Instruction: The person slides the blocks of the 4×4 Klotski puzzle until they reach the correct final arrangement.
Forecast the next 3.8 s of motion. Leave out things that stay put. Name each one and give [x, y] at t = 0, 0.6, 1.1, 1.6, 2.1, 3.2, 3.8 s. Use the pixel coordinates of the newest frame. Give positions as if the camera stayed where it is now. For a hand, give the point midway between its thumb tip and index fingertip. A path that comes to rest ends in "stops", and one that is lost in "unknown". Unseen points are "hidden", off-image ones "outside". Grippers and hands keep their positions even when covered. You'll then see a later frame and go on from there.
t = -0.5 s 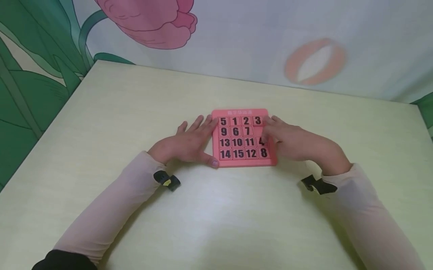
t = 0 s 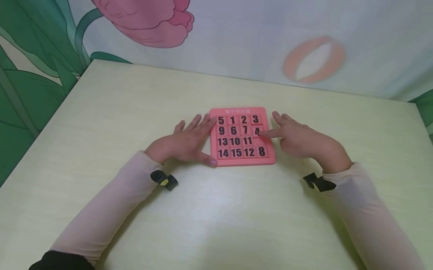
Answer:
pink number 8 tile: [262, 151] [262, 151] [259, 139] stops
pink number 12 tile: [249, 152] [249, 152] [249, 151] [261, 150] stops
pink number 15 tile: [236, 153] [236, 153] [236, 153] [236, 153] [249, 151] hidden hidden
pink number 13 tile: [223, 142] [223, 142] [223, 142] [223, 142] [223, 142] [223, 142] [224, 153]
right hand: [268, 137] [273, 148] [261, 145] [266, 143] [257, 149] [229, 153] [225, 145]

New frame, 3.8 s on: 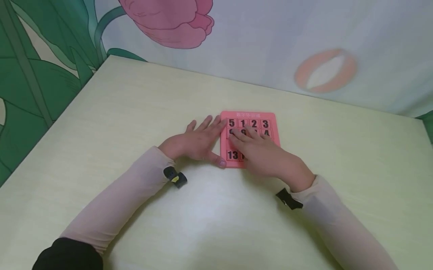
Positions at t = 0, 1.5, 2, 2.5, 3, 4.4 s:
pink number 4 tile: [267, 134] [267, 134] [267, 134] [267, 134] [268, 134] [265, 125]
pink number 9 tile: [232, 133] [233, 144] stops
pink number 5 tile: [231, 123] [231, 132] stops
pink number 1 tile: [243, 124] [238, 123] [233, 123] stops
pink number 2 tile: [254, 124] [254, 124] [255, 124] [244, 124] stops
right hand: [235, 148] [231, 137] [237, 134] [245, 131] [257, 124] unknown

